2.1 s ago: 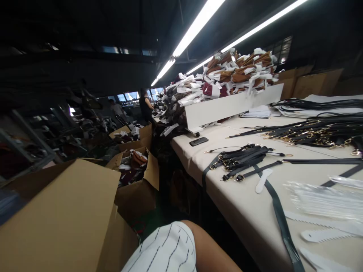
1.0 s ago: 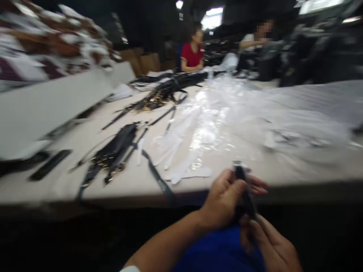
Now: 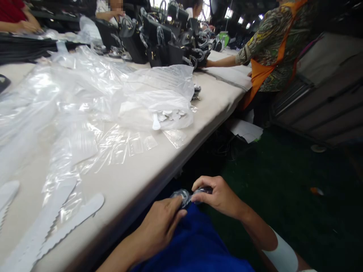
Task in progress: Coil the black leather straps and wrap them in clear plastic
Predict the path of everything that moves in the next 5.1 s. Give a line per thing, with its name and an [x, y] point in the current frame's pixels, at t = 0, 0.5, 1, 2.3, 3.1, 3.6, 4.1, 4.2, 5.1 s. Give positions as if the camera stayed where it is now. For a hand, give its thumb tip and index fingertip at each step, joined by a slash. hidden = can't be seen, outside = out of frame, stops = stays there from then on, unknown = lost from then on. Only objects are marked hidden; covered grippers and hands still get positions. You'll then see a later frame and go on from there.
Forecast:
black strap in clear plastic sleeve: [181, 198] [172, 181] [163, 163] [188, 203] [140, 169] [163, 180] [163, 183] [164, 186] [165, 215]
left hand: [185, 209]/[185, 214] [164, 185]/[179, 178] [166, 172]/[170, 160] [191, 211]/[200, 205] [145, 171]/[146, 161] [163, 188]/[167, 187] [166, 204]/[170, 197] [169, 206]/[171, 198] [166, 228]/[173, 219]
right hand: [191, 197]/[194, 196] [186, 184]/[179, 167] [180, 201]/[176, 204] [192, 172]/[187, 181] [161, 202]/[157, 207] [173, 193]/[163, 211] [176, 195]/[172, 210] [177, 198]/[171, 211] [195, 194]/[177, 200]

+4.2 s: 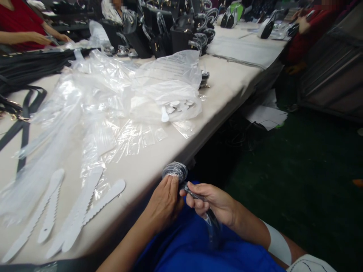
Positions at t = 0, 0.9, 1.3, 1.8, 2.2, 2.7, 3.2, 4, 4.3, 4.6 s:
black strap in clear plastic sleeve: [175, 174] [177, 198] [181, 209] [168, 187] [163, 173] [168, 179] [140, 188] [147, 186] [161, 193] [160, 195]
left hand: [181, 192]/[182, 185] [179, 210]/[185, 203] [178, 228]/[183, 215] [154, 182]/[170, 176] [163, 180]/[164, 166] [167, 206]/[178, 192] [149, 203]/[152, 194] [151, 190]/[141, 175] [162, 190]/[155, 176] [151, 188]/[151, 180]
right hand: [188, 185]/[183, 195] [204, 180]/[187, 185] [193, 188]/[177, 178] [183, 182]/[180, 190] [175, 185]/[166, 177] [175, 185]/[168, 177] [146, 184]/[143, 175] [160, 177]/[152, 165] [166, 183]/[155, 174] [160, 183]/[158, 173]

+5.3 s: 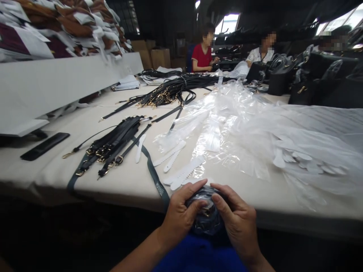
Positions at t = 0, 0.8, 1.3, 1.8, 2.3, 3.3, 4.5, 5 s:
black strap in clear plastic sleeve: [205, 212] [150, 199] [165, 201] [231, 221] [253, 230] [249, 234] [288, 266] [297, 238]
white serrated tie strip: [169, 153] [170, 159] [172, 142] [251, 177] [264, 194] [270, 206] [281, 248] [316, 250]
left hand: [206, 199]/[205, 183] [144, 184]/[148, 179] [161, 182]/[161, 174] [229, 193]/[219, 183] [261, 206]/[247, 196] [252, 215]/[243, 207] unknown
right hand: [214, 197]/[212, 190] [169, 161]/[167, 159] [177, 147]/[178, 146] [257, 174]/[249, 177] [265, 207]/[259, 206] [264, 215]/[258, 210] [289, 247]/[271, 236] unknown

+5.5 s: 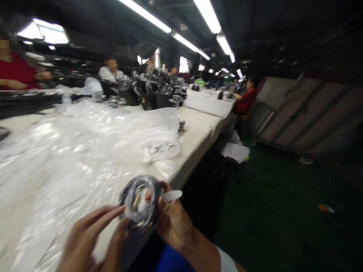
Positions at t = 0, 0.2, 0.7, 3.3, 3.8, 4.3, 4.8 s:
black strap in clear plastic sleeve: [141, 202] [141, 202] [135, 209] [97, 213] [103, 212] [95, 220] [95, 220]
white serrated tie strip: [169, 196] [166, 200] [158, 202] [118, 216] [117, 221] [96, 231] [98, 221]
right hand: [162, 206]/[159, 187] [155, 199]/[159, 186] [146, 209]/[150, 193] unknown

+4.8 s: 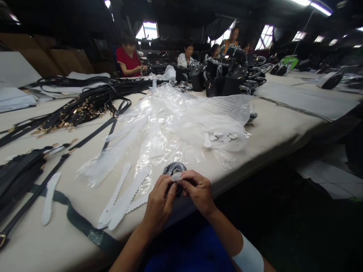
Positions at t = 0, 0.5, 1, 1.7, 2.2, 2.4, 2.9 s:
black strap in clear plastic sleeve: [175, 175] [175, 175] [172, 180] [169, 177] [170, 178] [170, 178] [152, 177]
white serrated tie strip: [176, 177] [175, 177] [176, 179] [180, 184] [177, 183] [178, 186] [123, 177]
left hand: [175, 185]/[179, 182] [171, 177]/[170, 179] [175, 187]/[178, 183] [176, 186]/[176, 189] [175, 187]/[177, 191] [176, 186]/[175, 191] [120, 172]/[118, 172]
right hand: [179, 181]/[181, 181] [179, 178]/[183, 183] [177, 177]/[180, 185] [180, 184]/[179, 189] unknown

